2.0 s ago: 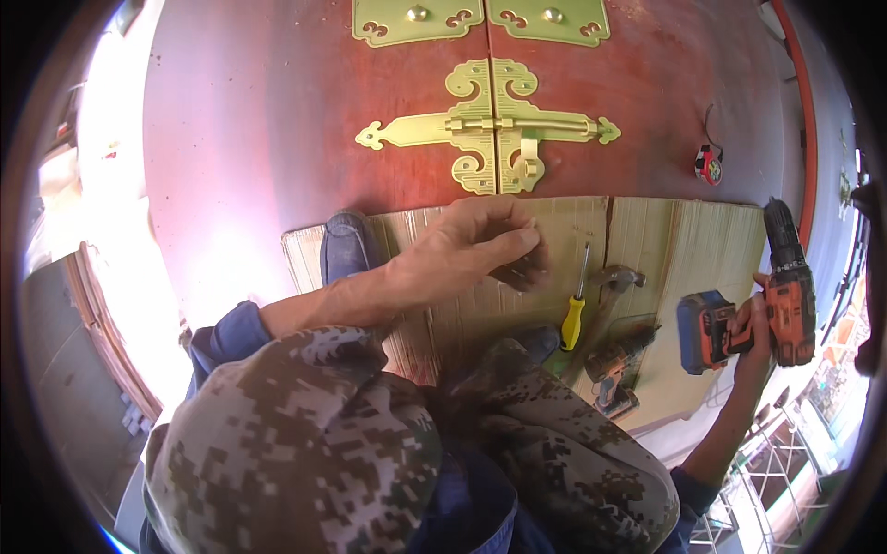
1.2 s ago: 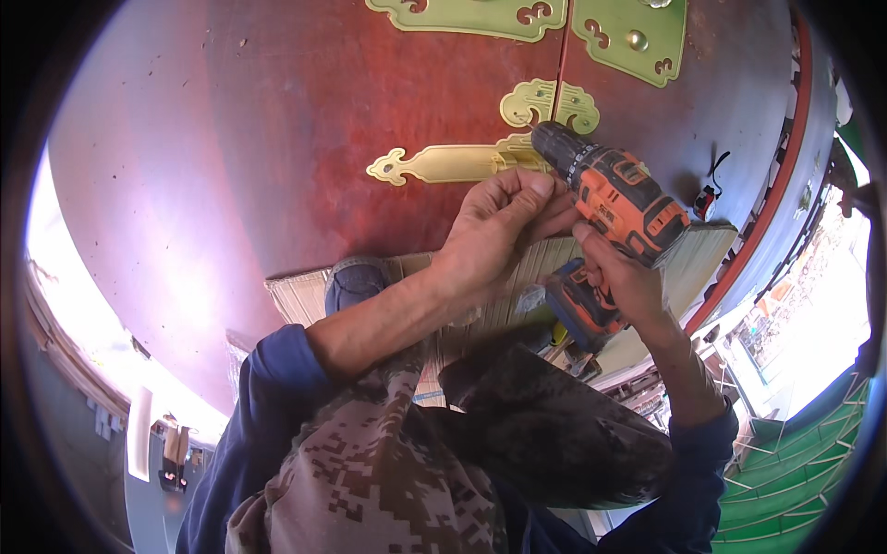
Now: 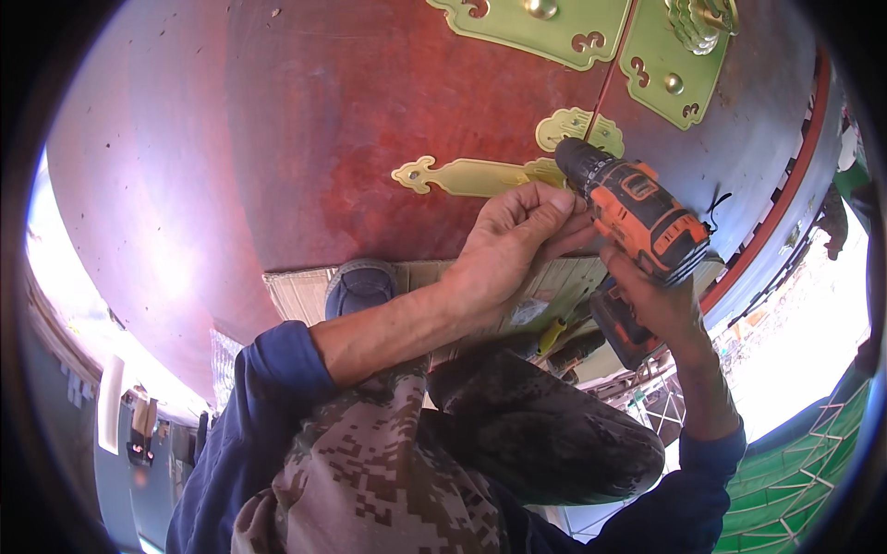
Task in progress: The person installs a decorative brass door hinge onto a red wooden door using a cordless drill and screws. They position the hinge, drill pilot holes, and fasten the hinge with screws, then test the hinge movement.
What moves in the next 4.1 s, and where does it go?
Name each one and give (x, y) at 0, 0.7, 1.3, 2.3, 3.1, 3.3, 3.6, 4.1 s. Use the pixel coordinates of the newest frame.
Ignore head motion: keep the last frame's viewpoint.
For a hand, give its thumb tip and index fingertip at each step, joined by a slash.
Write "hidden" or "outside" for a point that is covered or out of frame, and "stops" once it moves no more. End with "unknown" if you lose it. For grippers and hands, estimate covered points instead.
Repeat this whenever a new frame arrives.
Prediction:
orange cordless drill with blue battery: (642, 222) (624, 212) (625, 208) (648, 235) (644, 225) (643, 224) (633, 215) (624, 206)
left hand: (558, 195)/(579, 204) (547, 187)/(567, 198) (547, 188)/(565, 199) (574, 214)/(586, 222) (568, 206)/(581, 214) (566, 203)/(581, 212) (559, 195)/(573, 204) (553, 186)/(568, 199)
right hand: (607, 257)/(608, 235) (596, 242)/(598, 210) (595, 245)/(598, 218) (610, 267)/(614, 251) (605, 254)/(608, 250) (602, 254)/(604, 242) (596, 250)/(598, 227) (591, 247)/(592, 221)

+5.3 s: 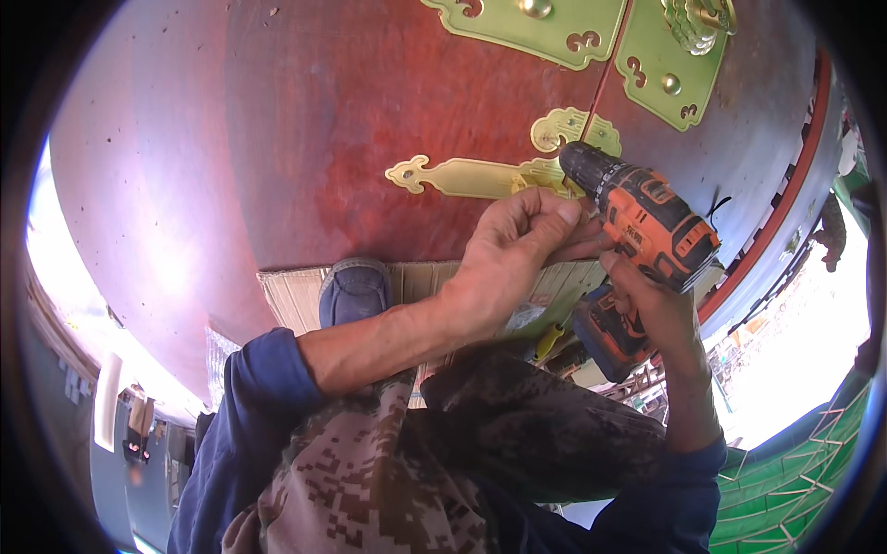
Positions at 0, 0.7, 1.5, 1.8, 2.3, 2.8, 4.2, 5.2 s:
orange cordless drill with blue battery: (649, 226) (638, 213) (615, 202) (666, 260) (708, 343) (660, 302) stops
worn orange and black cordless drill: (567, 360) (567, 360) (567, 360) (567, 360) (567, 360) (567, 360) (621, 387) (627, 392)
left hand: (568, 208)/(584, 212) (554, 192)/(569, 203) (541, 183)/(558, 197) (573, 217)/(589, 233) (556, 271)/(562, 276) (528, 308)/(533, 298) (653, 329)/(666, 288) (637, 335)/(658, 302)
right hand: (607, 254)/(609, 251) (594, 248)/(598, 242) (580, 237)/(585, 226) (611, 275)/(613, 258) (675, 331)/(682, 324) (638, 297)/(660, 293) (568, 382)/(579, 353) (574, 393)/(573, 354)

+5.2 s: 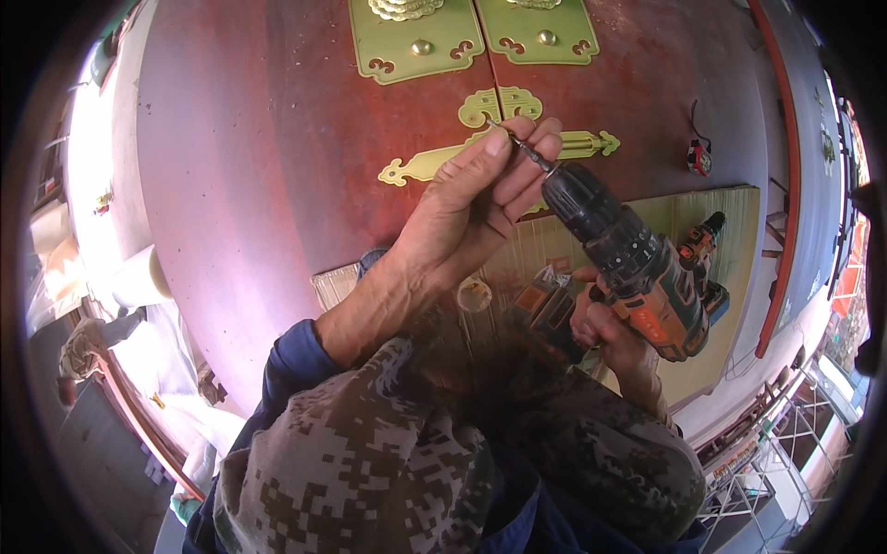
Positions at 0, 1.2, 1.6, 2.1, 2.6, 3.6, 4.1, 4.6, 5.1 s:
worn orange and black cordless drill: (644, 284) (553, 178) (551, 170) (529, 145) (508, 125) (446, 67) stops
single metal screw: (493, 125) (484, 133) (486, 133) (483, 129) (480, 130) (472, 117) (468, 114) (472, 119) (474, 122)
left hand: (492, 135)/(526, 125) (489, 138)/(510, 135) (485, 142)/(510, 141) (479, 136)/(502, 133) (477, 135)/(500, 132) (526, 90)/(515, 79) (537, 113)/(534, 95) (530, 95)/(532, 86) (536, 110)/(527, 86)
right hand: (584, 307)/(572, 273) (562, 237)/(563, 188) (531, 230)/(541, 186) (529, 222)/(538, 176) (527, 206)/(539, 160) (514, 175)/(534, 155) (506, 150)/(525, 146) (507, 153)/(528, 144) (509, 158)/(531, 144)

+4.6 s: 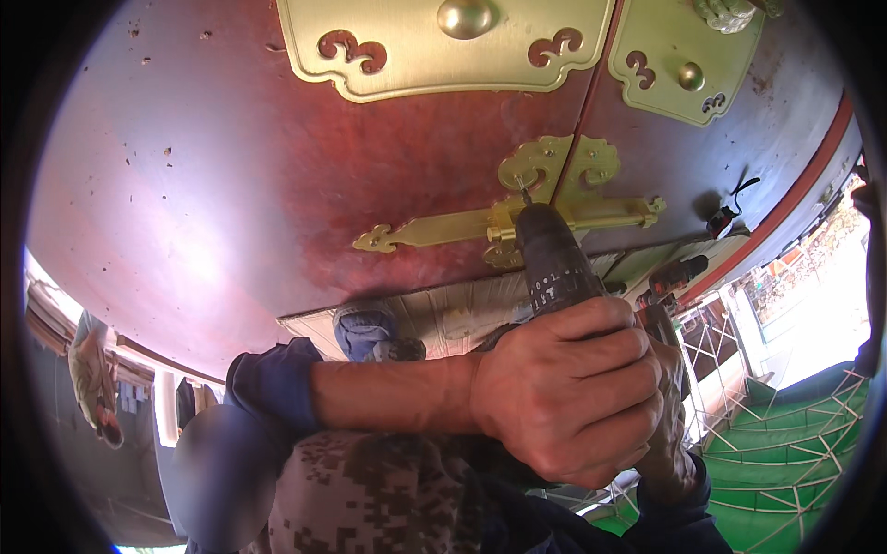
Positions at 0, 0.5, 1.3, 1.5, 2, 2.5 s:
worn orange and black cordless drill: (561, 277) (557, 278) (557, 271) (560, 262) (570, 235) (567, 194)
left hand: (632, 413)/(646, 387) (623, 420)/(642, 380) (615, 409)/(637, 369) (612, 407)/(637, 366) (625, 396)/(634, 368) (636, 369)/(655, 348)
right hand: (567, 372)/(592, 334) (566, 375)/(594, 335) (556, 379)/(595, 338) (563, 366)/(595, 335) (562, 372)/(594, 315) (607, 325)/(626, 303)

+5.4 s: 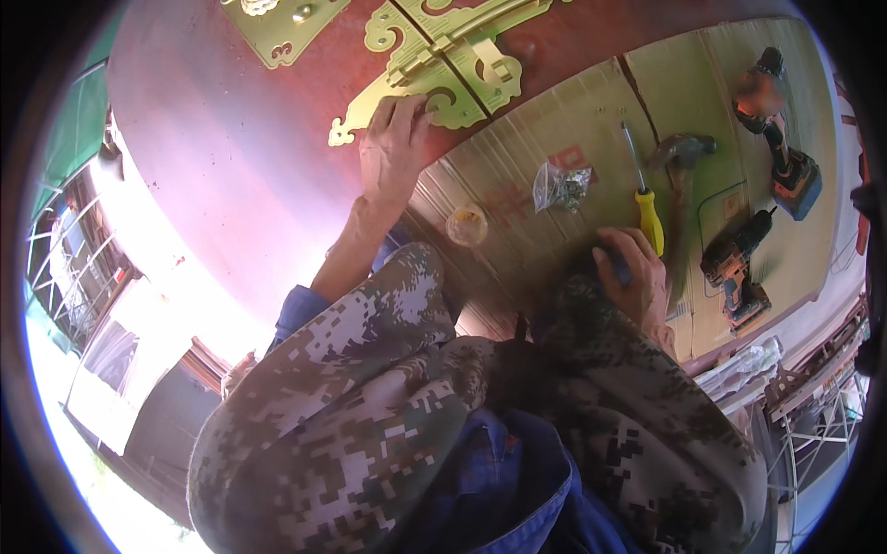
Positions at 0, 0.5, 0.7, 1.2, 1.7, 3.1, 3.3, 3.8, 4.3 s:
left hand: (435, 117)/(433, 106) (432, 113)/(431, 107) (430, 112)/(427, 105) (431, 113)/(425, 108) (430, 114)/(423, 105) (539, 176)/(531, 173) (527, 165)/(518, 161) (514, 154)/(510, 150) (502, 153)/(502, 147)
right hand: (600, 253)/(603, 231) (589, 257)/(592, 237) (593, 255)/(593, 237) (592, 258)/(593, 238) (592, 257)/(593, 239) (603, 178)/(612, 170) (617, 117)/(625, 112) (622, 108)/(620, 99) (588, 128)/(593, 117)

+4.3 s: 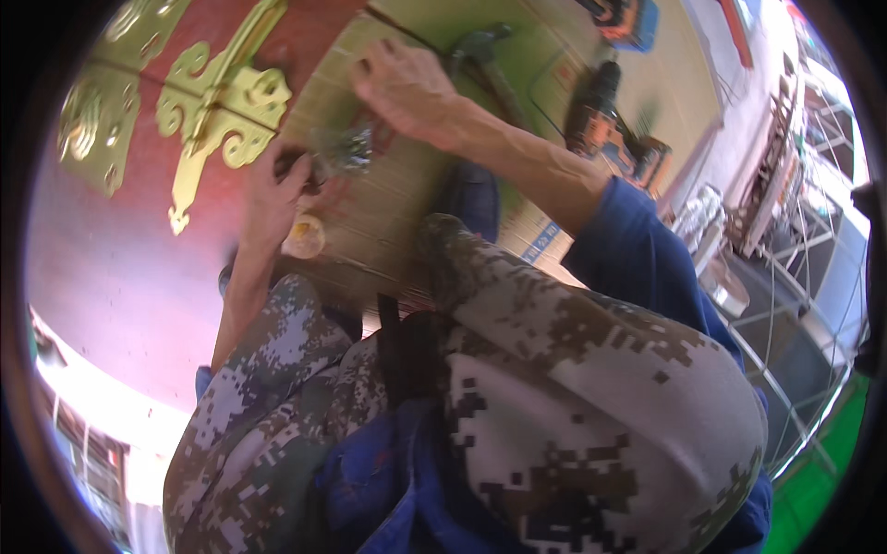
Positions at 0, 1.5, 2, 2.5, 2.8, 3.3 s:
left hand: (307, 159)/(308, 153) (530, 190)/(530, 181) (532, 114)/(529, 114) (532, 95)/(529, 90) (536, 111)/(536, 107) (536, 114)/(539, 105)
right hand: (375, 89)/(375, 77) (542, 221)/(545, 221) (546, 204)/(550, 190) (539, 133)/(527, 124) (554, 119)/(540, 113) (555, 116)/(535, 112)

